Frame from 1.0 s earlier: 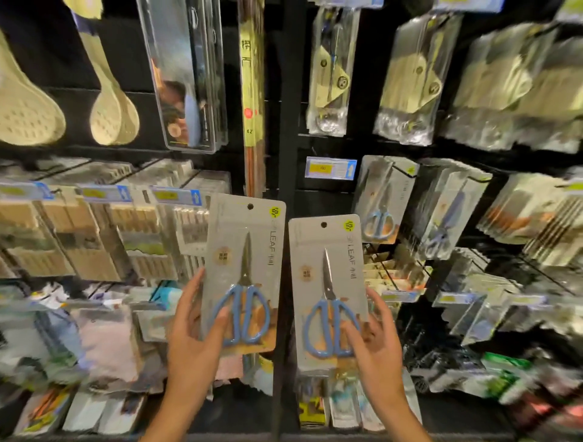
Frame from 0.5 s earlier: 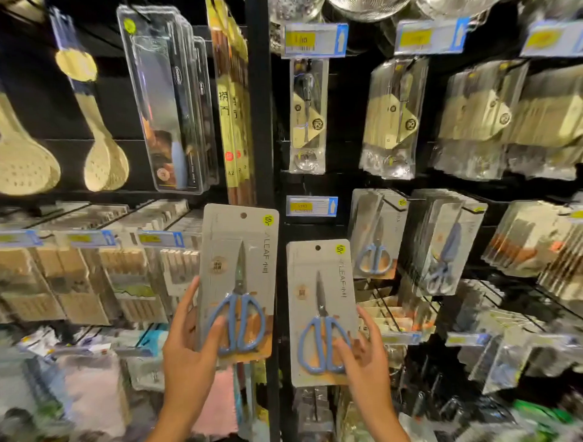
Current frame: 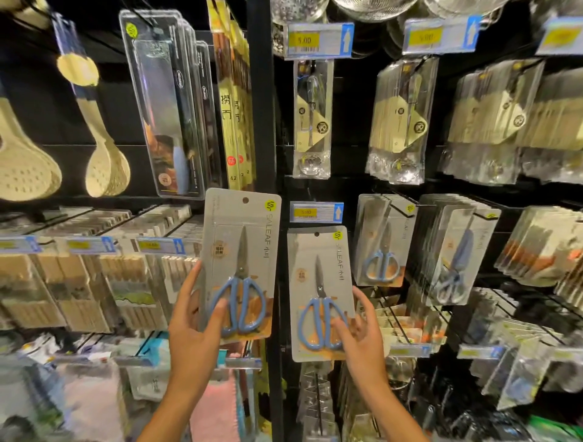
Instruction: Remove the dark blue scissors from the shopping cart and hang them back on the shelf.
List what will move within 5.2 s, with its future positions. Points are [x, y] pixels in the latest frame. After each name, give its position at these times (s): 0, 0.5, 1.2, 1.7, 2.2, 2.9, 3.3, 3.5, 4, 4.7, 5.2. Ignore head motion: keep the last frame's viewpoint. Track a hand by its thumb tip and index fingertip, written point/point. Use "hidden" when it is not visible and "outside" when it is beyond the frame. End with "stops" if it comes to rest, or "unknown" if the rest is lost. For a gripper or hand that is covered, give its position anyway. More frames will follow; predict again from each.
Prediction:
packaged blue-handled scissors: [321, 293] [313, 267] [308, 256] [304, 243] [307, 236] stops
packaged blue-handled scissors: [240, 264] [240, 260] [239, 254] [240, 250] [241, 258] [277, 272] [324, 296] [326, 302] [314, 281] [310, 264] [312, 255]
left hand: [226, 302]/[202, 263] [224, 298]/[201, 260] [223, 292]/[199, 254] [223, 289]/[200, 253] [222, 295]/[199, 260] [257, 306]/[231, 269] [275, 217]/[254, 180] [285, 205]/[265, 166] [279, 208]/[265, 169] stops
right hand: [334, 318]/[351, 288] [327, 297]/[344, 268] [324, 272]/[341, 247] [322, 265]/[337, 237] [312, 282]/[331, 256] [290, 313]/[315, 268] [337, 331]/[358, 293] [338, 333]/[359, 295] [326, 307]/[345, 272] [322, 287]/[341, 253] [323, 280]/[339, 247]

